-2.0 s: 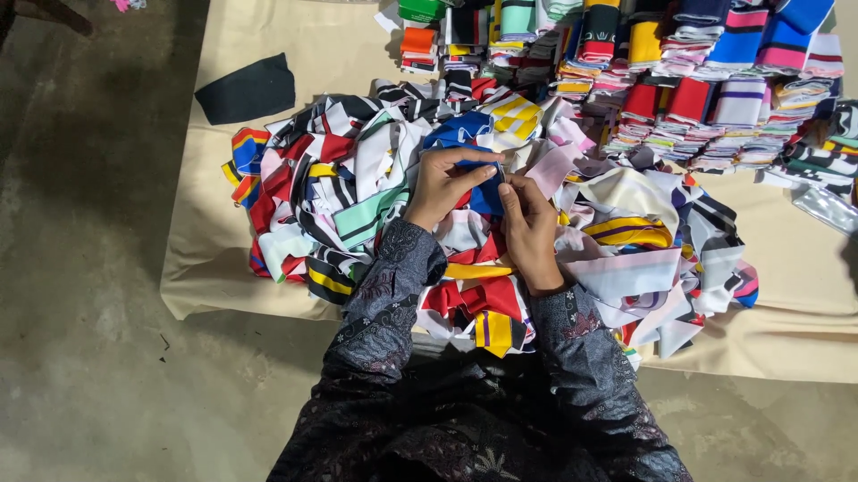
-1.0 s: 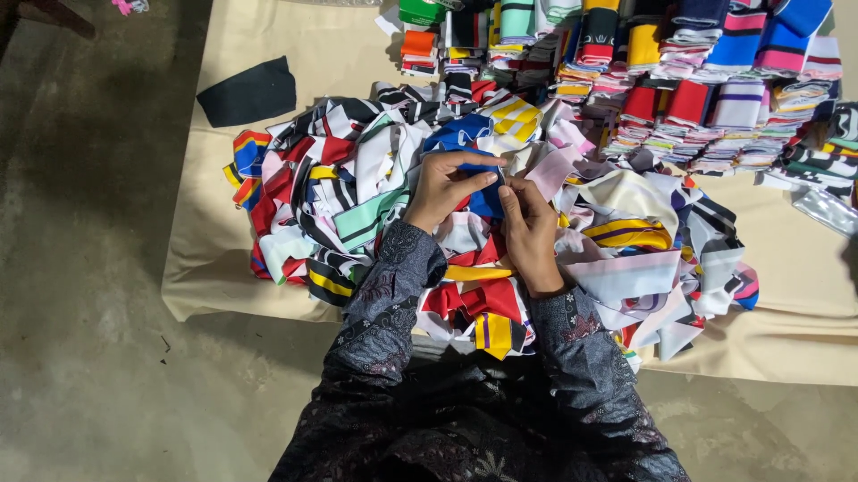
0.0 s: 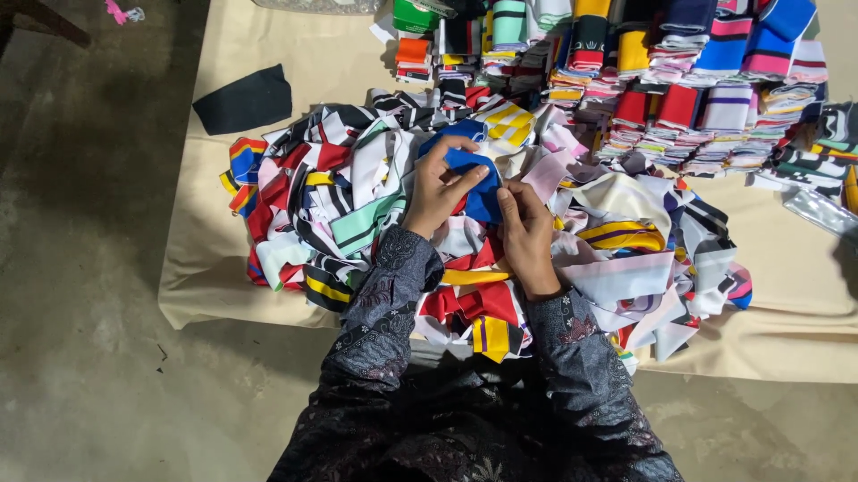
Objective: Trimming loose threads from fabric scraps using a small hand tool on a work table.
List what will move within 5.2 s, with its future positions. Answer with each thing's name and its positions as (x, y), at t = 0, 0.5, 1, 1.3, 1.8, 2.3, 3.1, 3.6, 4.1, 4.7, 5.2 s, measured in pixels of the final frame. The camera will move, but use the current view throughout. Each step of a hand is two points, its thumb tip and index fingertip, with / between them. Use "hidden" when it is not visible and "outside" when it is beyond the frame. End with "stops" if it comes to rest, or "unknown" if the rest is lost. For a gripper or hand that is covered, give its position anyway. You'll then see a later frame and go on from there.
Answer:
left hand: (487, 168)/(481, 150) (491, 173)/(493, 160) (489, 171)/(493, 156) (491, 171)/(493, 159) (489, 174)/(494, 161) (490, 176)/(495, 159) (492, 176)/(496, 160) (495, 179)/(500, 161) (497, 184)/(501, 158) (488, 165)/(496, 153) (491, 172)/(496, 162)

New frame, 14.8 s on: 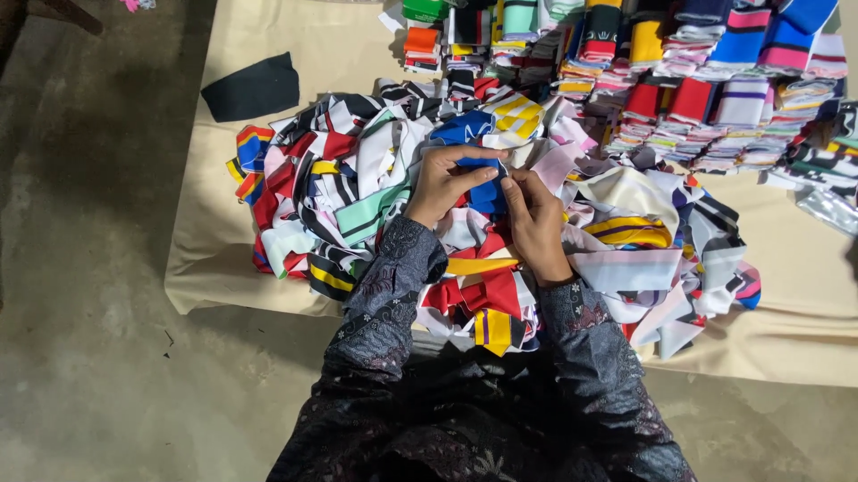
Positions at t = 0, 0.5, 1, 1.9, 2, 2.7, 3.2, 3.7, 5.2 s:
blue fabric strip: (484, 186) (484, 188) (486, 187) (486, 187) (486, 182) (480, 177) (480, 182) (479, 179) (480, 169)
small thread snips: (504, 171) (504, 173) (507, 173) (509, 173) (509, 172) (520, 133) (512, 155) (515, 179) (510, 158)
left hand: (499, 171)/(503, 152) (504, 178)/(506, 152) (508, 184)/(512, 150) (503, 161)/(504, 148) (498, 152)/(499, 140) (492, 134)/(494, 124) (507, 150)/(509, 140) (508, 151)/(505, 154) (482, 114)/(489, 109)
right hand: (507, 178)/(500, 175) (506, 177)/(500, 175) (509, 179)/(502, 174) (508, 176)/(503, 172) (506, 181)/(507, 175) (520, 140)/(509, 147) (515, 154)/(498, 169) (516, 152)/(499, 175) (514, 154)/(505, 131)

